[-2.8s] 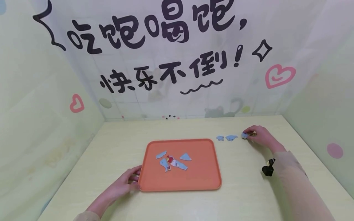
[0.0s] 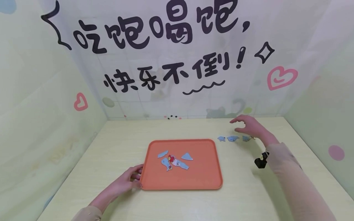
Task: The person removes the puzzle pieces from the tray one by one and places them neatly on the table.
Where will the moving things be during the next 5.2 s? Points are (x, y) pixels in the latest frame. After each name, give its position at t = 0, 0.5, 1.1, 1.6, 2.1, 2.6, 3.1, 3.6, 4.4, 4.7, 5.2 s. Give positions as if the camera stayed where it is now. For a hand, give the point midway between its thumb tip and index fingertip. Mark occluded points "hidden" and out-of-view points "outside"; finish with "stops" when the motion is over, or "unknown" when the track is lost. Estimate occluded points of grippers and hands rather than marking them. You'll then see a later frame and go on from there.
triangular blue puzzle piece: (187, 157) (187, 157) (187, 157) (187, 157) (187, 157) (187, 157) (187, 157) (187, 158) (188, 157) (189, 153) (197, 145)
right hand: (226, 126) (206, 127) (189, 136) (183, 146) (179, 154) (180, 159) (180, 159) (181, 159) (182, 158) (183, 154) (192, 144)

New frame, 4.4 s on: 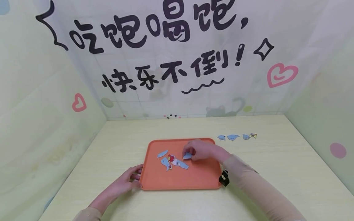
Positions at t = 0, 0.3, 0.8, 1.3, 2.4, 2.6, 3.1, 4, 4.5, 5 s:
triangular blue puzzle piece: (188, 156) (189, 152) (197, 144) (213, 131) (249, 121) (254, 122) (262, 125) (265, 134) stops
right hand: (181, 158) (183, 153) (191, 144) (208, 132) (243, 122) (248, 123) (255, 126) (259, 134) stops

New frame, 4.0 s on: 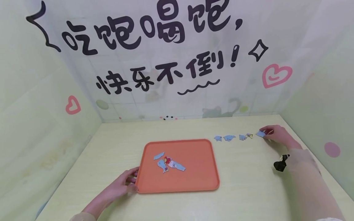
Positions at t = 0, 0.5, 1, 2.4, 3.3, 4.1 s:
right hand: (255, 134) (254, 134) (255, 135) (251, 130) (191, 131) (172, 144)

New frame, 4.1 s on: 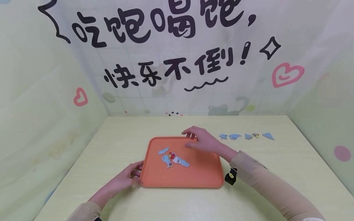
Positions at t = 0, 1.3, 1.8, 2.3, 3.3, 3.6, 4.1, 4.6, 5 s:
long blue and white puzzle piece: (181, 161) (179, 161) (180, 161) (181, 161) (183, 163) (183, 163) (185, 158) (189, 152) (193, 147)
right hand: (178, 140) (172, 159) (174, 162) (175, 161) (176, 163) (176, 164) (178, 159) (182, 152) (187, 146)

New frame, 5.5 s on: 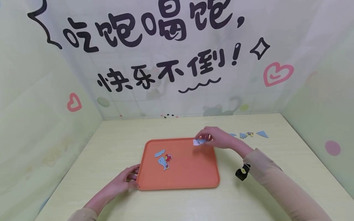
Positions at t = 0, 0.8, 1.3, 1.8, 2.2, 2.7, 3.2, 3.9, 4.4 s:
long blue and white puzzle piece: (200, 142) (215, 139) (220, 142) (222, 148) (223, 152) stops
right hand: (193, 141) (209, 140) (214, 142) (216, 147) (216, 151) stops

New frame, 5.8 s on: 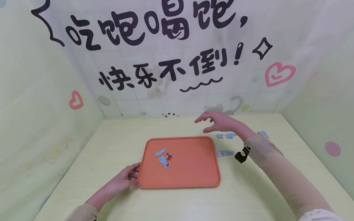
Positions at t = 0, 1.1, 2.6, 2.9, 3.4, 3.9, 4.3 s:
right hand: (193, 127) (166, 137) (164, 155) stops

